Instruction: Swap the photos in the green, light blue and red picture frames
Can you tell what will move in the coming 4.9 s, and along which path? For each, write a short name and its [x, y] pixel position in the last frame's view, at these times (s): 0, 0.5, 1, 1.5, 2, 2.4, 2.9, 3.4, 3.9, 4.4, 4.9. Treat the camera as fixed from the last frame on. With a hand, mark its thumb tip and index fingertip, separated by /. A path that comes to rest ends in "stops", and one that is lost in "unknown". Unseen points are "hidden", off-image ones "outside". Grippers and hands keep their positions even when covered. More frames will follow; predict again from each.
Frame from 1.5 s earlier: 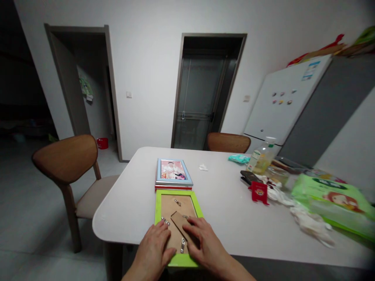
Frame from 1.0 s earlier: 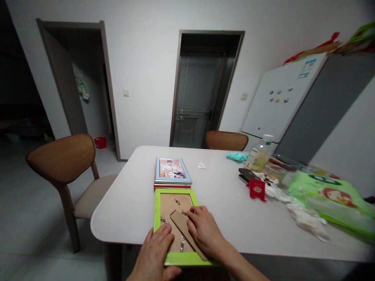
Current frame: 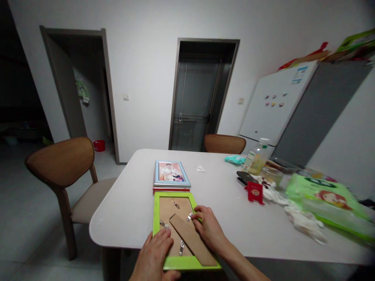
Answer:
right hand: [195, 219]/[191, 220] [193, 217]/[188, 220] [190, 214]/[185, 212] [181, 205]/[177, 200] [178, 205]/[175, 203] [176, 205]/[172, 197] [179, 202]/[179, 208] [170, 219]/[168, 218] [163, 223]/[162, 227] [164, 225]/[165, 230] [164, 225]/[160, 225]

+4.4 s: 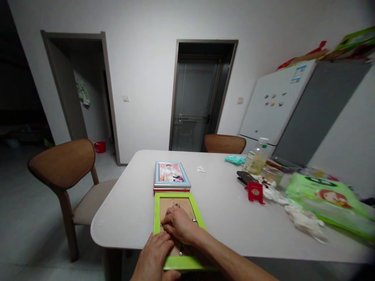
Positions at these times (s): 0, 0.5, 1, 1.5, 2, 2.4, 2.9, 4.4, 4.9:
right hand: [165, 226]/[166, 231] [164, 225]/[161, 226] [173, 222]/[167, 222] [189, 253]/[178, 248] [186, 254]/[179, 255] [189, 255]/[180, 256] [193, 255]/[183, 260] [186, 209]/[184, 209] [175, 200]/[174, 204]

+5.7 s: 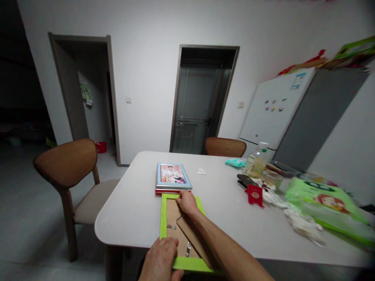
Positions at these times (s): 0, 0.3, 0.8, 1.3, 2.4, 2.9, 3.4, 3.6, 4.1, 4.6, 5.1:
green picture frame: [186, 228] [187, 228] [186, 229] [189, 226] [232, 205] [233, 205] [223, 221] [197, 226] [187, 226] [191, 229] [191, 228]
brown backing board with stand: [185, 226] [186, 227] [186, 227] [188, 224] hidden hidden [216, 226] [195, 223] [187, 224] [190, 226] [190, 225]
left hand: [176, 275]/[179, 242] [178, 275]/[180, 243] [179, 272]/[180, 244] [198, 274]/[199, 250] [227, 227]/[216, 204] [220, 228]/[213, 208] [217, 211]/[203, 192] [184, 213]/[173, 198] [172, 229]/[170, 213] [172, 231]/[175, 219] [172, 232]/[175, 225]
right hand: [179, 199]/[179, 200] [181, 199]/[180, 201] [180, 200]/[180, 200] [190, 193]/[190, 195] [244, 201]/[241, 197] [246, 202]/[246, 196] [213, 198]/[208, 180] [189, 219]/[179, 208] [196, 220]/[190, 217] [204, 218]/[200, 222] [206, 219]/[203, 222]

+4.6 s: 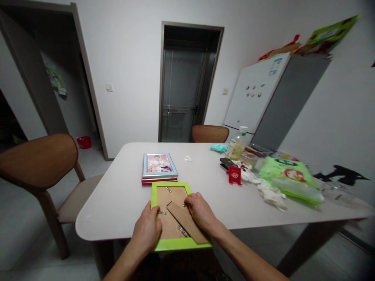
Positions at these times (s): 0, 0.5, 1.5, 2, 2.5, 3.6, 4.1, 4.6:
green picture frame: [175, 214] [176, 213] [176, 215] [176, 214] [176, 215] [182, 220] [176, 215] [182, 213]
brown backing board with stand: [175, 212] [176, 211] [176, 214] [177, 213] [177, 213] [162, 203] [119, 213] [117, 214]
photo of woman in pale dress: hidden hidden hidden hidden hidden [184, 192] [175, 214] [183, 213]
left hand: [157, 219]/[160, 207] [157, 220]/[161, 213] [156, 220]/[159, 211] [154, 223]/[156, 206] [155, 223]/[156, 206] [150, 203]/[150, 197] [109, 208]/[104, 198] [182, 241]/[182, 217]
right hand: [188, 203]/[184, 206] [190, 202]/[187, 206] [167, 201]/[164, 196] [163, 206]/[160, 207] [189, 235]/[177, 218] [169, 210]/[166, 197] [200, 221]/[200, 206] [202, 223]/[192, 212]

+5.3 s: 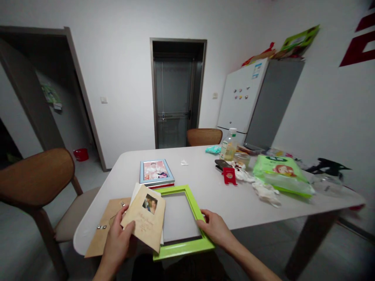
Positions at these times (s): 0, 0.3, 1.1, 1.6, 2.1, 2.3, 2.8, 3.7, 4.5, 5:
green picture frame: [179, 218] [178, 220] [172, 218] stops
brown backing board with stand: [110, 223] [110, 223] [110, 223] [110, 223] [110, 223] [110, 223] [110, 223] [117, 221] [169, 216] [171, 216]
photo of woman in pale dress: [137, 191] [138, 198] [205, 231] [200, 229] hidden hidden hidden hidden hidden hidden
cream insert sheet with small couple picture: [145, 217] [148, 219] [181, 212] [177, 213] [172, 215] [172, 216] [171, 218] [173, 215] hidden hidden
left hand: [135, 219]/[131, 205] [137, 225]/[132, 214] [164, 239]/[157, 214] [165, 256]/[168, 228] [165, 256]/[172, 232] [166, 257]/[172, 234] [145, 255]/[150, 230] unknown
right hand: [199, 220]/[194, 214] [192, 218]/[189, 210] [191, 201]/[188, 199] [185, 202]/[180, 202] [180, 204]/[183, 207] [179, 209]/[183, 202] [172, 211]/[174, 202] [124, 240]/[121, 230] [189, 232]/[181, 224] [183, 213]/[180, 208]

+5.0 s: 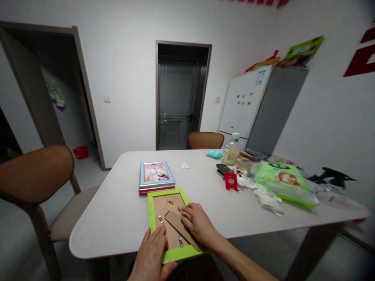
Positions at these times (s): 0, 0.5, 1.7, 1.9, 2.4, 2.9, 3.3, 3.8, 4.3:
right hand: [184, 217]/[180, 212] [180, 208]/[179, 208] [188, 213]/[185, 217] [185, 212]/[181, 213] [160, 218]/[161, 223] [167, 207]/[165, 206] [171, 205]/[168, 207] [166, 198]/[166, 199] [165, 195]/[167, 195]

